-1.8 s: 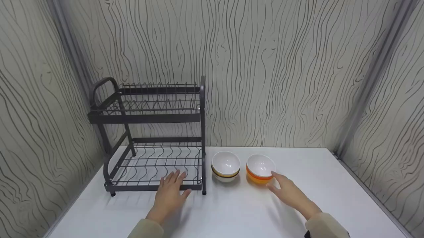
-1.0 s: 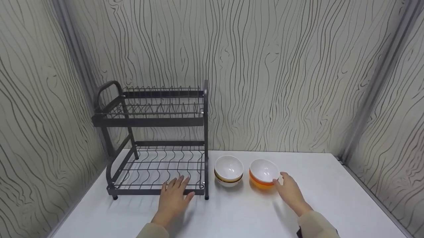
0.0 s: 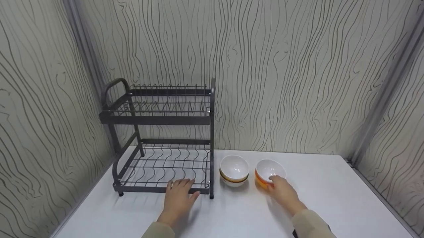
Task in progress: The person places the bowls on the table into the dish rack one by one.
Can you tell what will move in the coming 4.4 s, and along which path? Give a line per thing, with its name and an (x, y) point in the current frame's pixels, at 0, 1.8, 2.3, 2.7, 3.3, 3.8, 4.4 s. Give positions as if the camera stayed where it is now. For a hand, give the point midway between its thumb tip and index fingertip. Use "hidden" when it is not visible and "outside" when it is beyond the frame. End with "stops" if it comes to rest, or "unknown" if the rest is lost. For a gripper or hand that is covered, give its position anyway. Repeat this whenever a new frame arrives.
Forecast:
white bowl: (270, 170) hidden (271, 169) (271, 166) (266, 162) (259, 160) (250, 162)

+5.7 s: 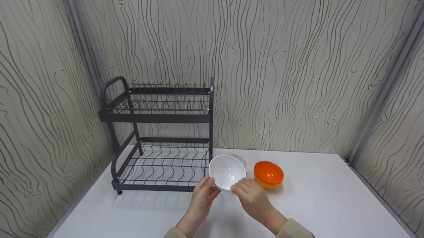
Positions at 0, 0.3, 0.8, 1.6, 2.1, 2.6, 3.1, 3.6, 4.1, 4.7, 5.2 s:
white bowl: (227, 172) (227, 173) (224, 174) (225, 176) (227, 179) (227, 180) (224, 181) (221, 182) (220, 182) (217, 182) (217, 171)
left hand: (219, 181) (219, 181) (217, 182) (217, 183) (218, 185) (217, 186) (214, 186) (211, 186) (210, 186) (205, 186) (196, 188)
right hand: (236, 194) (235, 195) (235, 194) (248, 177) (246, 178) (245, 178) (243, 180) (239, 183) (238, 183) (236, 182) (235, 176)

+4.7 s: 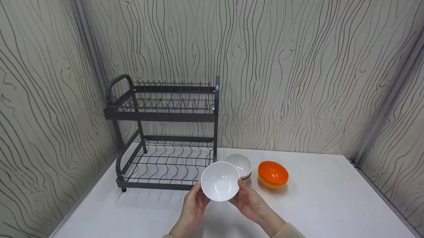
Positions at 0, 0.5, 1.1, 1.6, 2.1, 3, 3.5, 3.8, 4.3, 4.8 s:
white bowl: (221, 181) (221, 170) (211, 165) (207, 165) (206, 162) (200, 160) (199, 159) (198, 158) (198, 155) (198, 154)
left hand: (209, 185) (200, 187) (195, 190) stops
right hand: (239, 182) (238, 176) (227, 172) (218, 171) (212, 170) (203, 169) (204, 167) (203, 166) (203, 164) (202, 163)

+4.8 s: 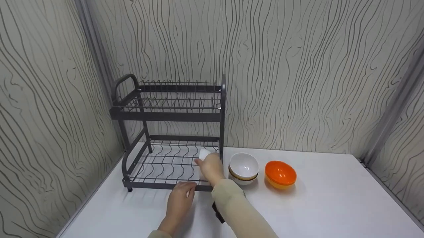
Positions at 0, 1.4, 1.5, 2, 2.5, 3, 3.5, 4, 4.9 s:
white bowl: (205, 154) (208, 158) (208, 157) (208, 160) (209, 161) (210, 162) stops
right hand: (209, 163) (214, 168) (214, 169) (213, 173) (212, 178) (213, 180) (212, 181) (212, 183) (212, 187)

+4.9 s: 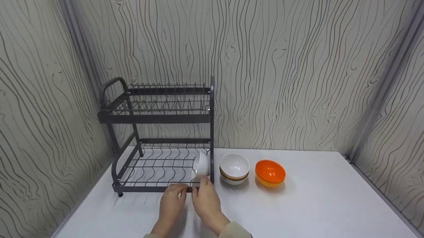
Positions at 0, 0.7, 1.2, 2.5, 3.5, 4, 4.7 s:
right hand: (203, 188) (225, 180) (239, 180) (238, 182) (241, 177) (241, 177) (236, 176)

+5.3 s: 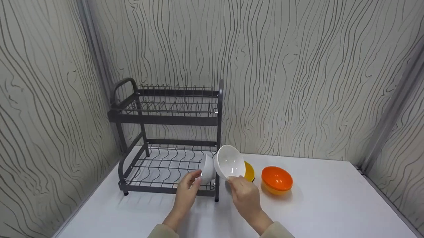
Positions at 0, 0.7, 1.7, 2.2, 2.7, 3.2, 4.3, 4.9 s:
white bowl: (230, 163) (216, 169) (211, 171) (195, 167) (183, 166) (180, 162) (180, 151) (187, 151)
left hand: (207, 180) (211, 173) (206, 174) (189, 171) (177, 170) (174, 166) (182, 155) (191, 153)
right hand: (232, 184) (222, 192) (218, 192) (231, 186) (227, 183) (223, 181) stops

